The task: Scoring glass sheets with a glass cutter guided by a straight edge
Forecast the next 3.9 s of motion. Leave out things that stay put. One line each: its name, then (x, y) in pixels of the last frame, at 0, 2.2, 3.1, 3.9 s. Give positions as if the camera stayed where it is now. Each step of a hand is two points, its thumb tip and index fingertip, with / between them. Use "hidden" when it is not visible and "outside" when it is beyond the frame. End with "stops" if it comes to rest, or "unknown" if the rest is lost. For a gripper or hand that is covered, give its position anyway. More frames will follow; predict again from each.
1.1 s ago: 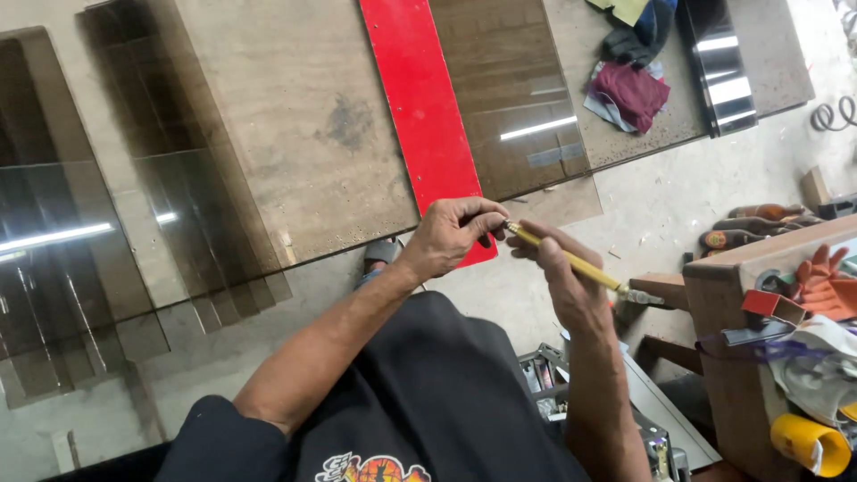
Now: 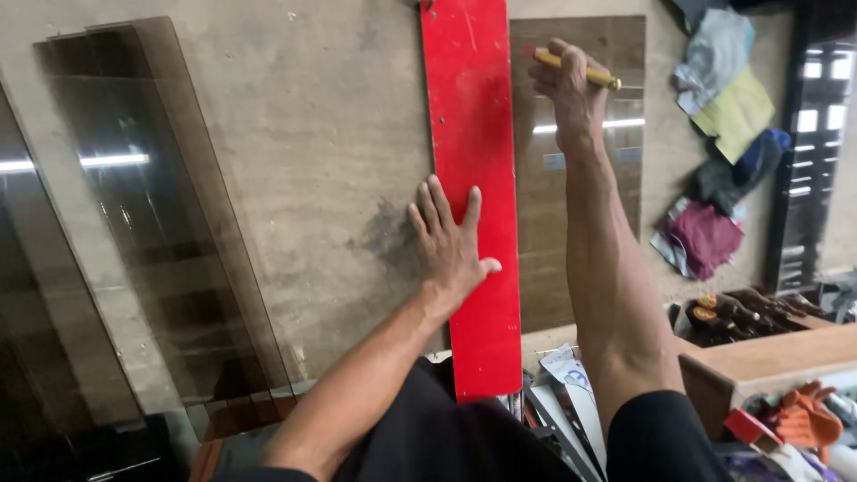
yellow-handled glass cutter: (576, 68) (512, 419) (512, 354) (512, 362)
red straight edge: (475, 187) hidden (489, 273) (480, 267)
right hand: (569, 48)/(548, 44) (498, 418)/(502, 426) (538, 353)/(511, 348) (542, 356)/(514, 351)

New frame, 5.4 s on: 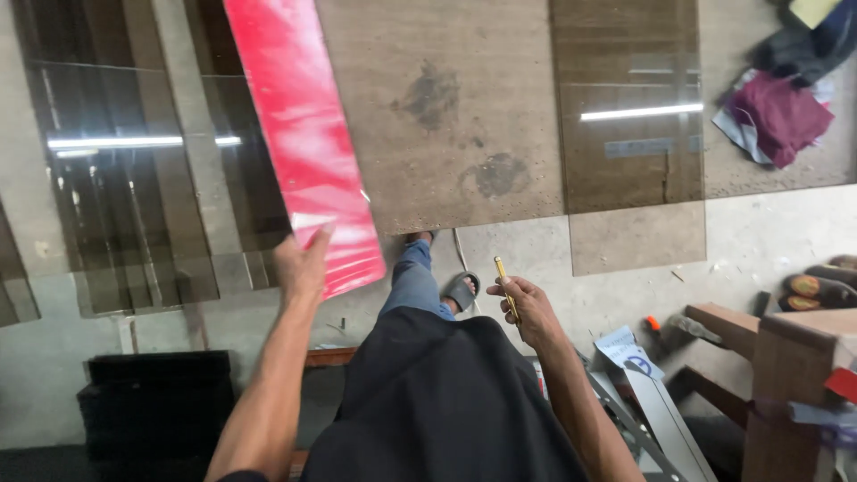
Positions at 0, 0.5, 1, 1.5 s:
yellow-handled glass cutter: (506, 289) (576, 326) (659, 307) (684, 269)
red straight edge: (295, 114) (452, 123) (547, 110) (578, 104)
left hand: (329, 227)/(324, 238) (444, 214)/(441, 226) (523, 188)/(489, 186) (594, 172)/(564, 87)
right hand: (501, 277)/(497, 281) (567, 325)/(564, 328) (646, 300)/(639, 304) (678, 252)/(672, 254)

